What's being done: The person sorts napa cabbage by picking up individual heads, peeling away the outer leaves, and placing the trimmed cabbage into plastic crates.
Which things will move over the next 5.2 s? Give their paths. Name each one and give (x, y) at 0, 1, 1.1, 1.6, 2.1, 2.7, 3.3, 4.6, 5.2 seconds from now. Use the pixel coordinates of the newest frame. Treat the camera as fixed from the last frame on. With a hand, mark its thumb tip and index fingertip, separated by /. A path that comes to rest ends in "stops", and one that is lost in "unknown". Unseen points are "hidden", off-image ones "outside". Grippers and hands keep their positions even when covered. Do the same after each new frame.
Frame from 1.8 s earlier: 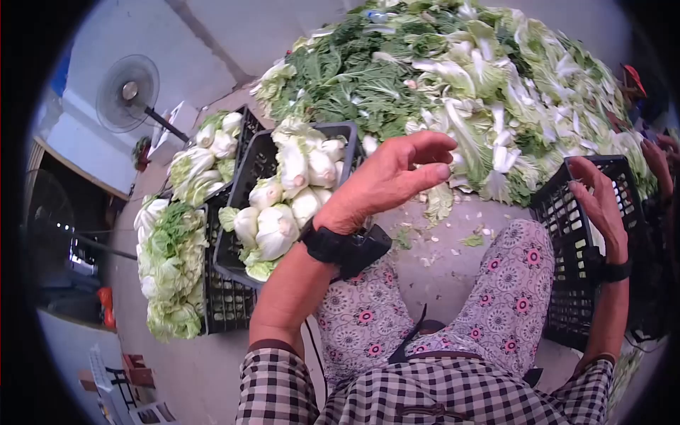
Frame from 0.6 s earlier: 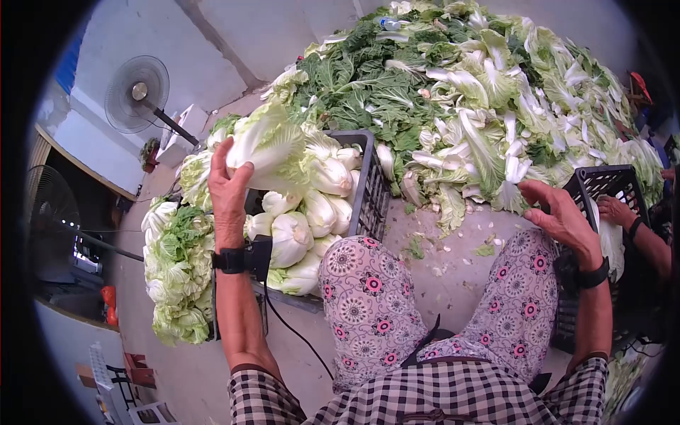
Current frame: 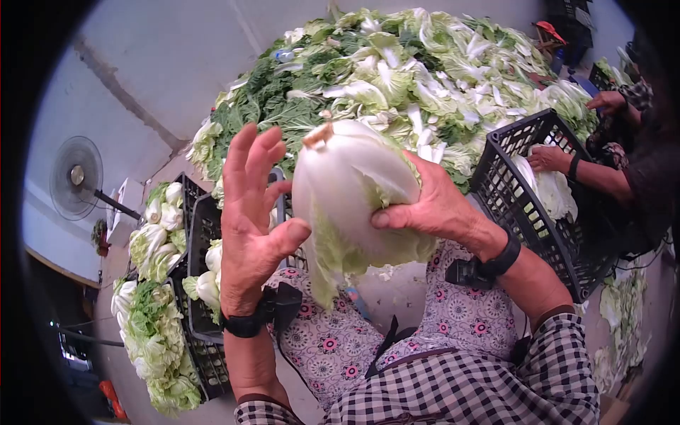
large pale napa cabbage with brown stem: (356, 202) (343, 175) (364, 164) (567, 147) (547, 187) stops
napa cabbage with green leaf tips: (205, 287) (205, 287) (205, 287) (205, 287) (205, 287) (206, 289) (208, 291) (400, 175) (581, 168)
left hand: (315, 232)/(248, 124) (334, 203)/(306, 159) (336, 204)/(314, 157) (350, 222)/(349, 195) (355, 222)/(353, 200) (231, 224)/(233, 197) (209, 302)/(188, 284) (447, 239)/(407, 181) (401, 243)/(382, 200)
right hand: (371, 228)/(366, 155) (373, 209)/(377, 149) (399, 193)/(404, 137) (574, 160)/(581, 136) (545, 178)/(554, 160) (496, 195)/(486, 170) (471, 207)/(467, 180) (492, 199)/(449, 115) (601, 170)/(601, 144)

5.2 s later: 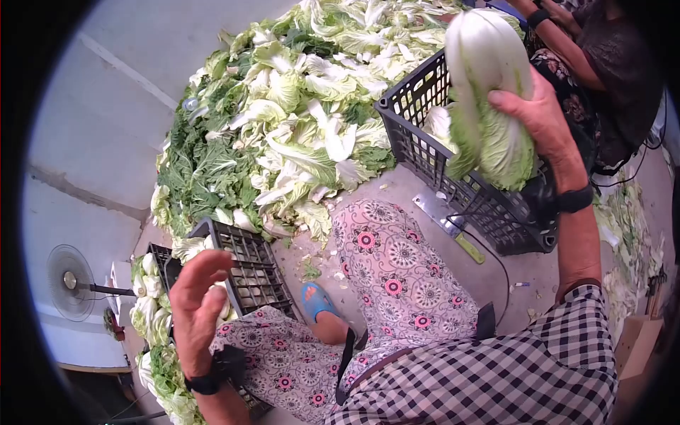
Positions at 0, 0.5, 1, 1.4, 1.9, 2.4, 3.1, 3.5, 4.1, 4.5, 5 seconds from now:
napa cabbage with green leaf tips: (491, 98) (458, 138) (458, 138) (458, 138) (458, 138) (458, 138) (458, 138) (458, 138) (458, 138) (458, 138) hidden
plump napa cabbage with green outer leaves: hidden hidden (211, 331) (211, 325) (171, 341) (199, 241) (228, 191) (230, 199) (218, 133) (339, 73) (465, 108)
left hand: (223, 290)/(218, 253) (192, 315)/(189, 291) (210, 332)/(191, 321) (221, 331)/(191, 317) (153, 358)/(140, 346) (152, 292)/(128, 210) (204, 219)/(194, 187) (171, 232)/(182, 203) (188, 212)/(191, 188) (195, 220)/(202, 203) (207, 223)/(217, 206)
right hand: (491, 96)/(487, 61) (466, 130)/(469, 107) (421, 135)/(413, 110) (357, 133)/(339, 112) (320, 143)/(304, 121) (226, 252)/(183, 207) (242, 212)/(233, 163) (245, 224)/(230, 148) (235, 147)/(234, 89) (362, 14)/outside (477, 115)/(491, 75)

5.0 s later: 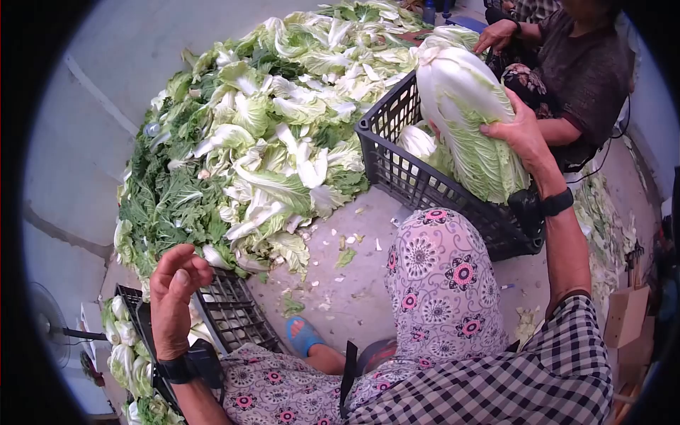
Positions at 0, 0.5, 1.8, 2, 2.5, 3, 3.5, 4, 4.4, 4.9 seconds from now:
plump napa cabbage with green outer leaves: (471, 119) (468, 128) (451, 139) stops
long white napa cabbage: (177, 317) (177, 317) (177, 317) (177, 317) (177, 317) (181, 316) (152, 320) (186, 267) (187, 270) (209, 264)
left hand: (181, 270)/(190, 245) (184, 277)/(193, 253) (195, 285)/(200, 261) (182, 293)/(187, 265) (161, 364)/(149, 355) (188, 331)/(174, 302) (158, 334)/(133, 316) (154, 305)/(117, 247) (175, 403)/(82, 236) (153, 316)/(167, 243)
right hand: (484, 126)/(491, 86) (480, 130)/(483, 86) (374, 175)/(361, 151) (371, 254)/(347, 225) (366, 281)/(343, 251) (364, 279)/(340, 253) (362, 278)/(341, 250) (306, 304)/(233, 192) (195, 337)/(169, 185) (270, 341)/(232, 229)

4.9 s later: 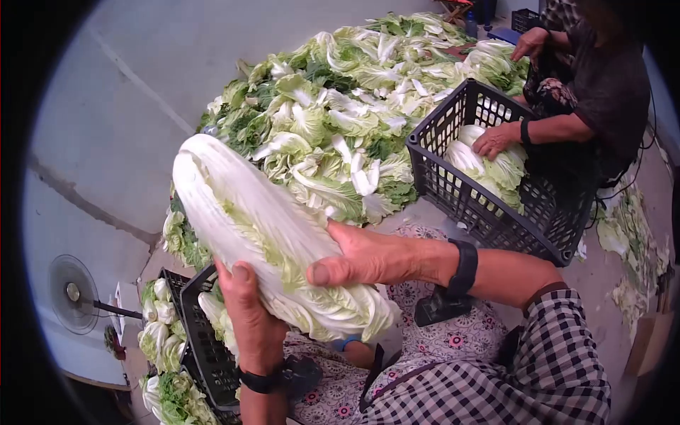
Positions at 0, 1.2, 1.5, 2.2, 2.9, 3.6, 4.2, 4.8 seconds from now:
long white napa cabbage: (276, 242) (482, 160) (471, 172) stops
left hand: (235, 267)/(243, 227) (297, 269)/(298, 243) (300, 273)/(300, 249) (270, 283)/(274, 253) (246, 348)/(236, 334) (278, 357)/(312, 348) (273, 360)/(304, 330) (240, 364)/(278, 338)
right hand: (313, 274)/(294, 221) (496, 158)/(499, 138) (488, 182)/(489, 171) (401, 242)/(387, 216) (380, 296)/(373, 262) (392, 221)/(397, 197) (359, 229)/(361, 212) (360, 222)/(357, 198)

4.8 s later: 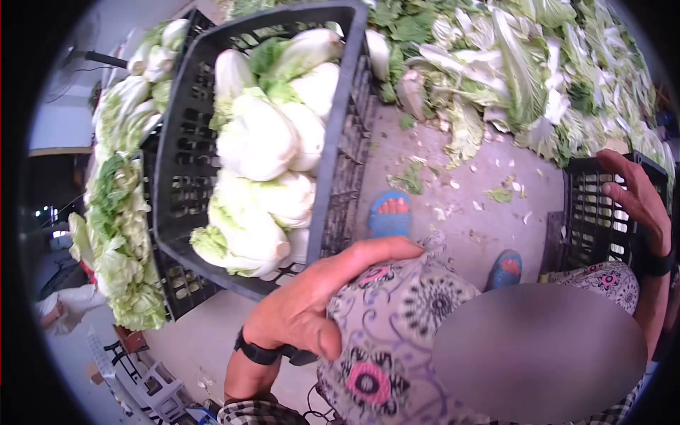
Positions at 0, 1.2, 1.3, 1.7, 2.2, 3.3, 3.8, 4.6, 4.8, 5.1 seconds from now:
white and light green napa cabbage: (256, 136) (216, 131) (194, 129) hidden hidden hidden (652, 242) (669, 277) stops
left hand: (329, 362)/(407, 252) (192, 132)/(184, 96) (150, 124)/(143, 88) unknown
right hand: (608, 190)/(605, 153) (669, 235)/(667, 174) (669, 223)/(665, 165) unknown

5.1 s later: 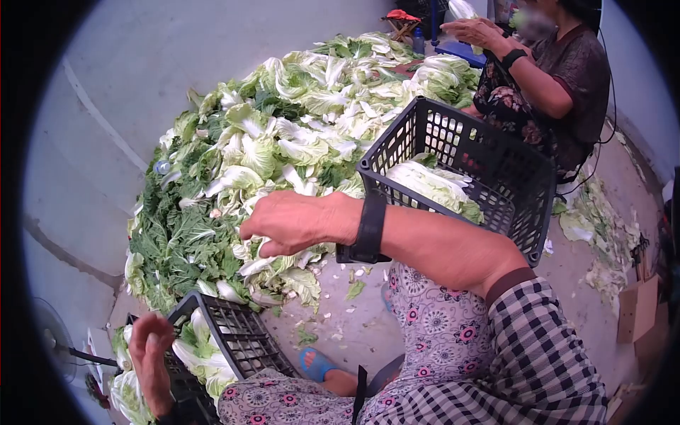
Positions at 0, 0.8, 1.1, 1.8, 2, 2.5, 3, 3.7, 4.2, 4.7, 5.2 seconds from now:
napa cabbage with loose yellow-green leaves: hidden hidden hidden (195, 304) (224, 278) (222, 297) (210, 307) (230, 305) (239, 294) (227, 290) (200, 313)
left hand: (155, 335)/(156, 317) (255, 414)/(237, 399) (247, 417)/(227, 402) (159, 318)/(134, 278) (182, 295)/(170, 246) (195, 293)/(191, 265) (192, 292)/(188, 268) (197, 302)/(189, 277) (201, 309)/(188, 275) (202, 322)/(186, 280) (193, 297)/(183, 272)
right hand: (268, 253)/(253, 235) (286, 254)/(270, 236) (290, 253)/(275, 234) (260, 318)/(203, 248) (254, 283)/(222, 244) (255, 283)/(230, 238) (246, 278)/(222, 228) (254, 304)/(214, 251) (246, 299)/(209, 244) (242, 292)/(208, 256) (243, 320)/(201, 258)

